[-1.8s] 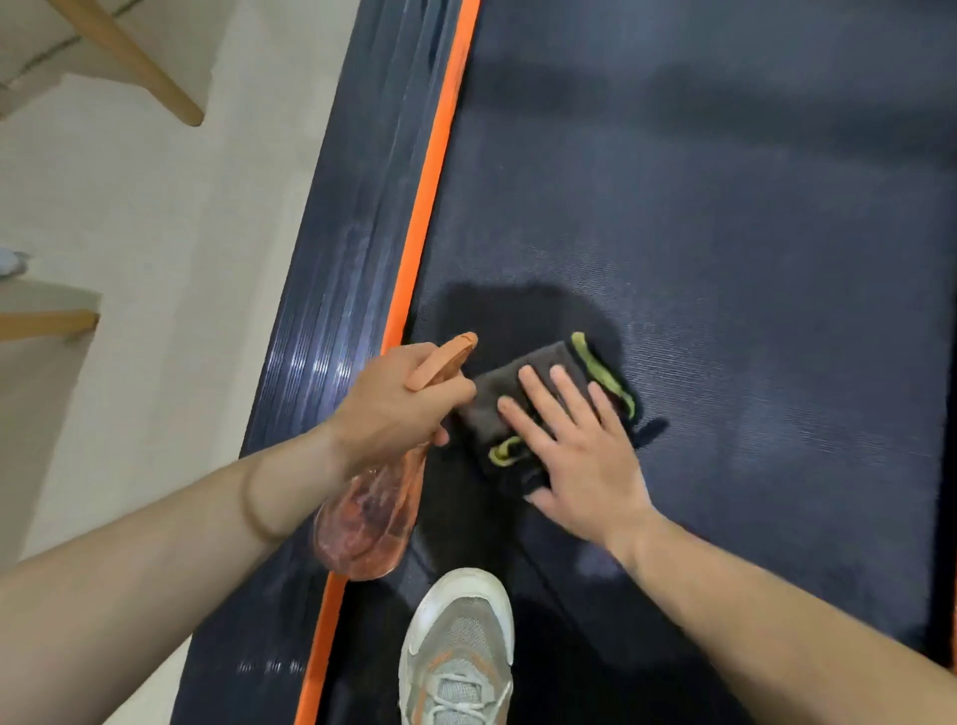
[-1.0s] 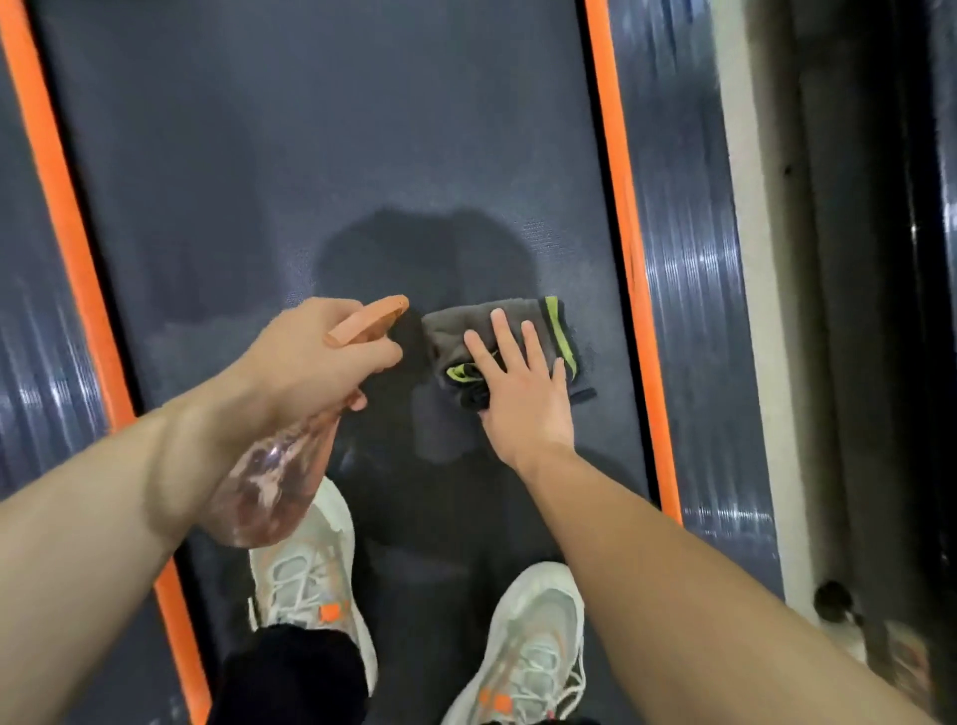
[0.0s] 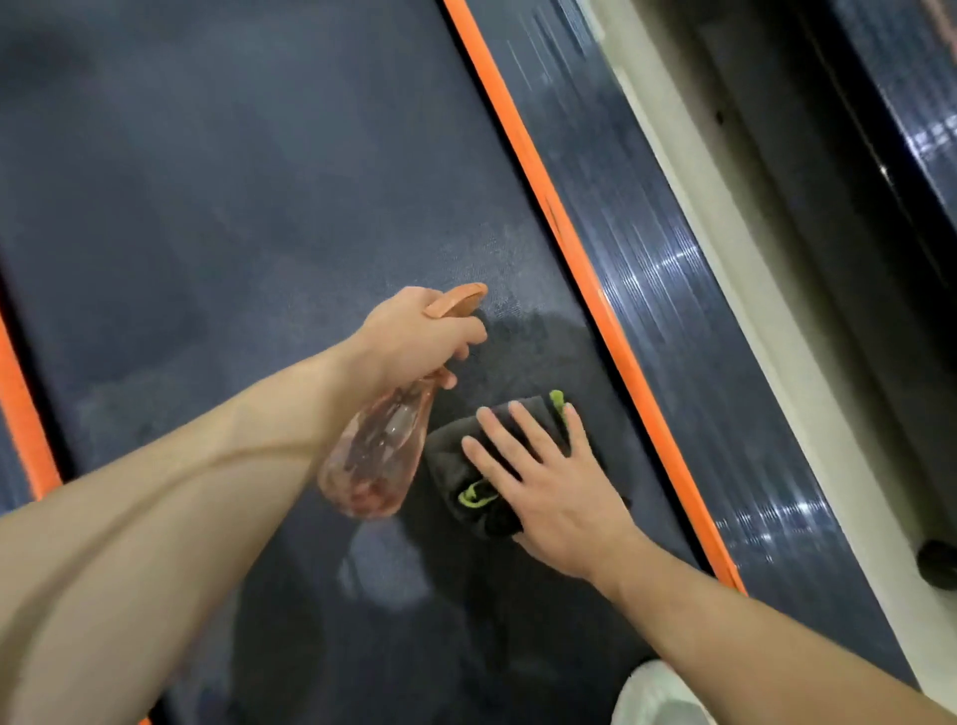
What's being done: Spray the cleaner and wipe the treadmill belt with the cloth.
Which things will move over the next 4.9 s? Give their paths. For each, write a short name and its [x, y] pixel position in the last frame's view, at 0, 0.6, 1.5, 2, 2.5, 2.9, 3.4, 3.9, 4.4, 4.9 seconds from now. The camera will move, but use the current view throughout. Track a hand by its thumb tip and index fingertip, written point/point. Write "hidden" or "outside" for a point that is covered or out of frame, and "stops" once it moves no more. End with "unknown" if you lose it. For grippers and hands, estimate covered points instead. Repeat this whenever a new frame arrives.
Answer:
pink spray bottle: [392, 426] [348, 436] [277, 431] [230, 407] [150, 540] [138, 622] [183, 619] [140, 691] [106, 709] [68, 720]
gray cloth with green trim: [505, 463] [503, 460] [473, 229] [415, 254] [373, 404] [333, 376] [394, 511] [389, 511] [313, 499] [209, 514]
left hand: [480, 333]/[475, 327] [446, 361]/[428, 374] [338, 325]/[328, 338] [292, 304]/[293, 306] [210, 413]/[219, 409] [190, 473]/[197, 470] [232, 476]/[233, 500] [170, 525]/[162, 556] [114, 551]/[122, 575] [43, 566]/[75, 569]
right hand: [505, 529]/[472, 438] [491, 515]/[462, 434] [435, 269]/[430, 203] [384, 305]/[356, 245] [364, 471]/[310, 423] [313, 449]/[269, 393] [398, 592]/[333, 543] [390, 585]/[329, 543] [317, 574]/[249, 532] [222, 595]/[137, 563]

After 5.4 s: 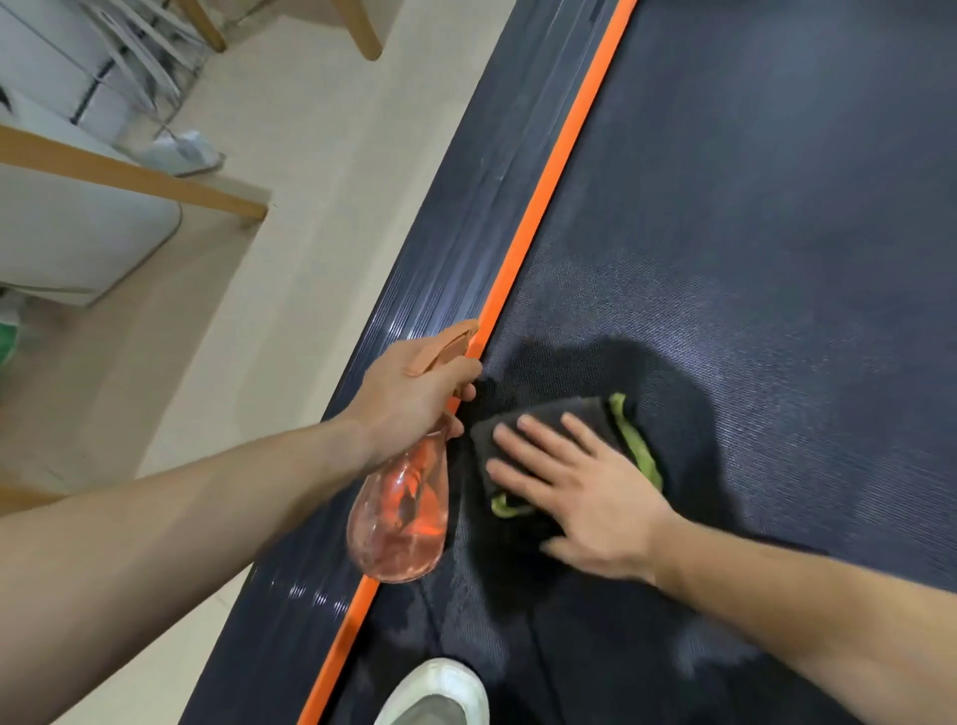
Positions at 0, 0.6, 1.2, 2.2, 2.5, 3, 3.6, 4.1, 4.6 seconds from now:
pink spray bottle: [408, 478] [409, 484] [412, 478] [276, 703] [348, 653] [365, 704] outside outside outside
gray cloth with green trim: [564, 459] [565, 454] [590, 365] [545, 558] [554, 544] [601, 615] outside [532, 464] [530, 476]
left hand: [479, 365]/[479, 370] [478, 382]/[493, 364] [501, 389]/[514, 355] [402, 616]/[442, 541] [436, 585]/[444, 570] [435, 627]/[442, 600] [378, 698]/[380, 699] [377, 680]/[385, 652] [360, 670]/[371, 659]
right hand: [544, 539]/[496, 453] [559, 525]/[507, 453] [553, 412]/[528, 339] [478, 591]/[492, 501] [496, 589]/[496, 500] [544, 646]/[563, 563] outside [477, 489]/[486, 419] [482, 504]/[485, 432]

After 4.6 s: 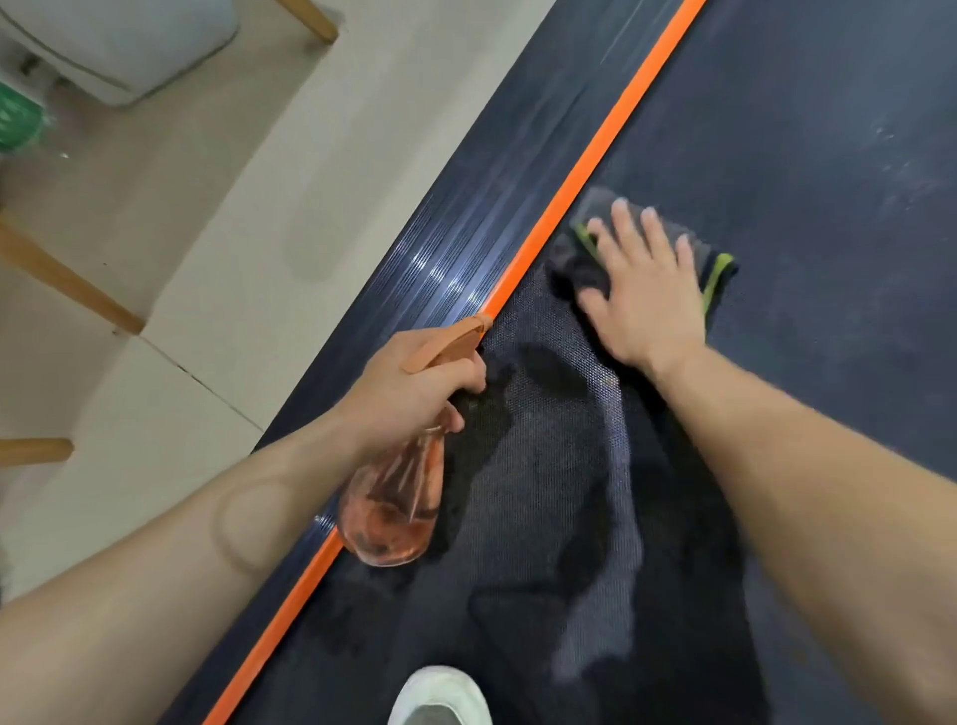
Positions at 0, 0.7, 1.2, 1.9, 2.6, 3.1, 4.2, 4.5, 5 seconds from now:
pink spray bottle: [404, 466] [423, 460] [645, 464] [706, 455] [601, 441] [570, 407] [707, 527] [776, 535] [861, 492]
gray cloth with green trim: [640, 269] [643, 382] [922, 620] [871, 662] [814, 585] [689, 388] [791, 672] [781, 675] [780, 665]
left hand: [481, 380]/[482, 384] [512, 384]/[514, 373] [778, 435]/[774, 432] [852, 427]/[818, 420] [707, 377]/[699, 392] [669, 323]/[685, 293] [863, 530]/[823, 521] [940, 542]/[924, 544] outside
right hand: [583, 294]/[600, 224] [575, 424]/[602, 345] [813, 599]/[905, 561] [777, 628]/[863, 596] [728, 575]/[783, 508] [618, 432]/[628, 350] [686, 675]/[770, 603] [681, 672]/[763, 604] [683, 667]/[762, 600]

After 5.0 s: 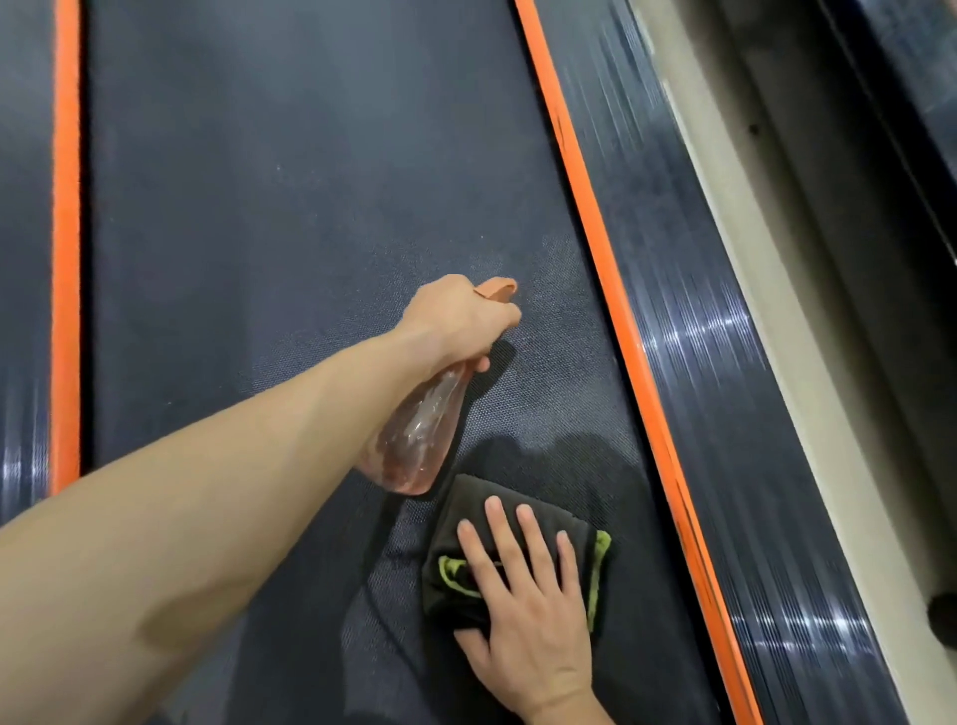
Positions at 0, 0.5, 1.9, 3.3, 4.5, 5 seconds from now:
pink spray bottle: [428, 407] [337, 442] outside outside outside outside
gray cloth with green trim: [514, 556] [522, 243] [384, 642] [254, 559] [200, 568] [435, 498]
left hand: [509, 313]/[493, 332] [402, 341]/[395, 356] [252, 620]/[256, 619] outside outside [193, 704]/[229, 655]
right hand: [462, 631]/[468, 525] [476, 265]/[492, 209] outside/[332, 633] [220, 625]/[202, 546] [168, 652]/[141, 574] [405, 559]/[388, 476]

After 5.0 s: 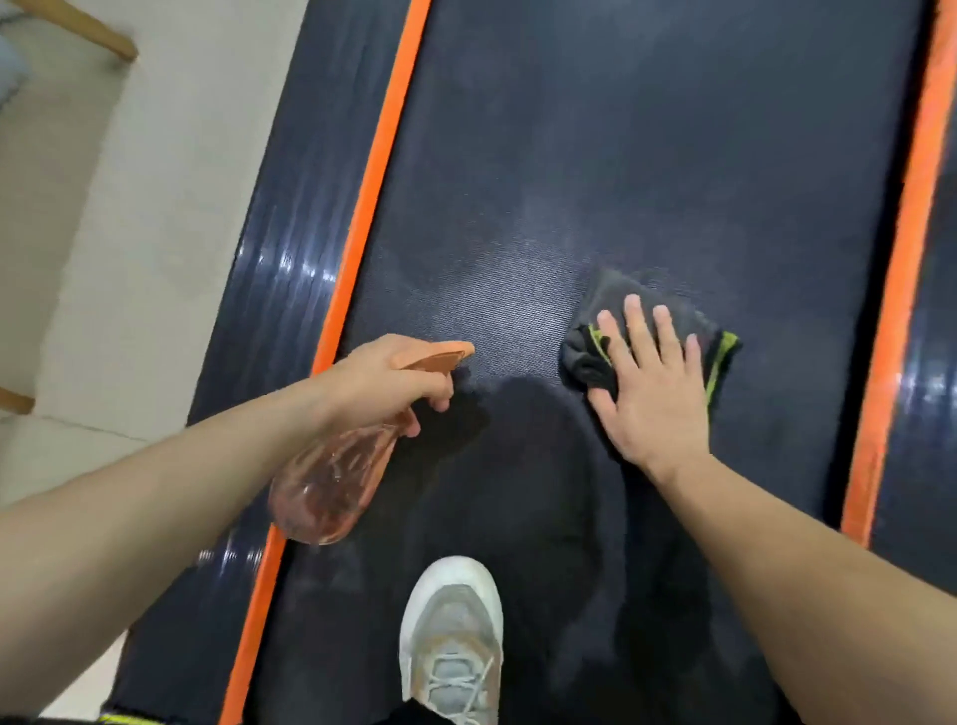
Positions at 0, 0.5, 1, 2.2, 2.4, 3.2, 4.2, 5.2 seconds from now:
pink spray bottle: [351, 456] [607, 359] [647, 380] [560, 610] [580, 578] [531, 548] [478, 650] [264, 640]
gray cloth with green trim: [646, 348] [748, 504] [752, 502] [698, 633] [756, 446] [728, 446] [646, 658] [482, 457]
left hand: [452, 393]/[469, 379] [721, 370]/[701, 370] [759, 397]/[718, 385] [655, 535]/[634, 540] [660, 489]/[666, 486] [617, 477]/[598, 465] [537, 549]/[528, 552] [334, 537]/[333, 530]
right hand: [594, 386]/[609, 314] [666, 518]/[735, 458] [673, 510]/[739, 453] [626, 652]/[675, 583] [684, 457]/[726, 395] [657, 470]/[689, 404] [576, 684]/[615, 613] [456, 496]/[443, 428]

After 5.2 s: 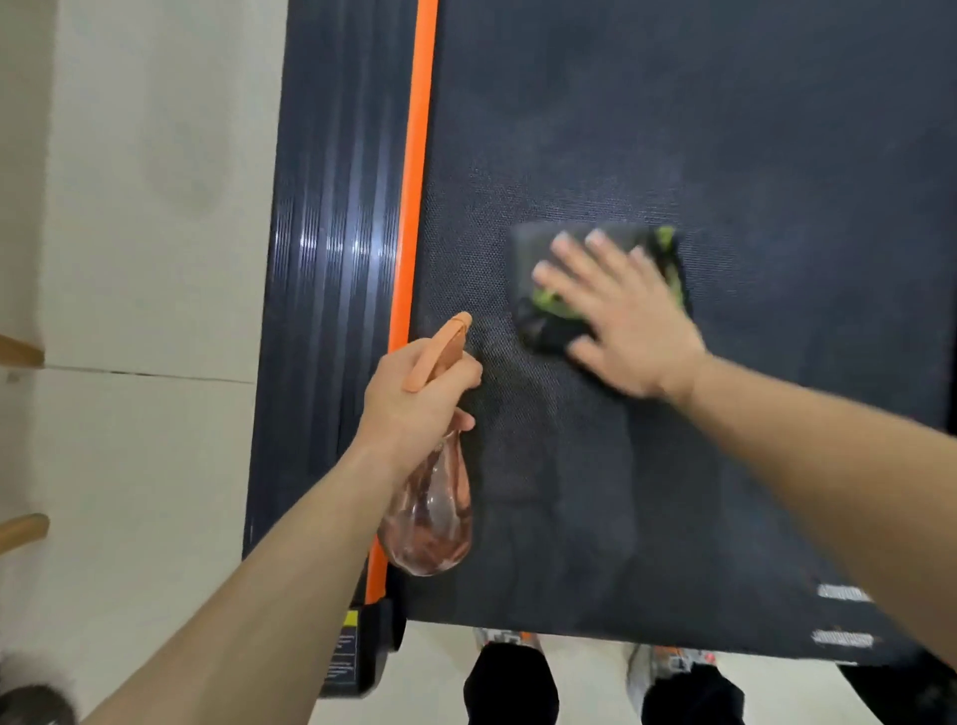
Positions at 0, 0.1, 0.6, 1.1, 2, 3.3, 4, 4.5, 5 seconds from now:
pink spray bottle: [432, 472] [446, 475] [507, 518] [513, 674] [440, 630] outside outside outside outside
gray cloth with green trim: [598, 288] [691, 224] [714, 311] [661, 546] [559, 357] [643, 576] [479, 511] [510, 566] [681, 546]
left hand: [483, 361]/[486, 348] [501, 367]/[503, 353] [558, 413]/[560, 397] [500, 536]/[504, 521] [450, 490]/[452, 490] [515, 649]/[514, 657] [448, 704]/[447, 695] [440, 672]/[444, 666] [612, 663]/[609, 643]
right hand: [572, 338]/[548, 267] [633, 263]/[649, 195] [671, 362]/[661, 285] [632, 608]/[609, 530] [507, 399]/[503, 331] [626, 642]/[585, 563] [453, 575]/[422, 514] [512, 628]/[461, 578] [639, 600]/[622, 530]

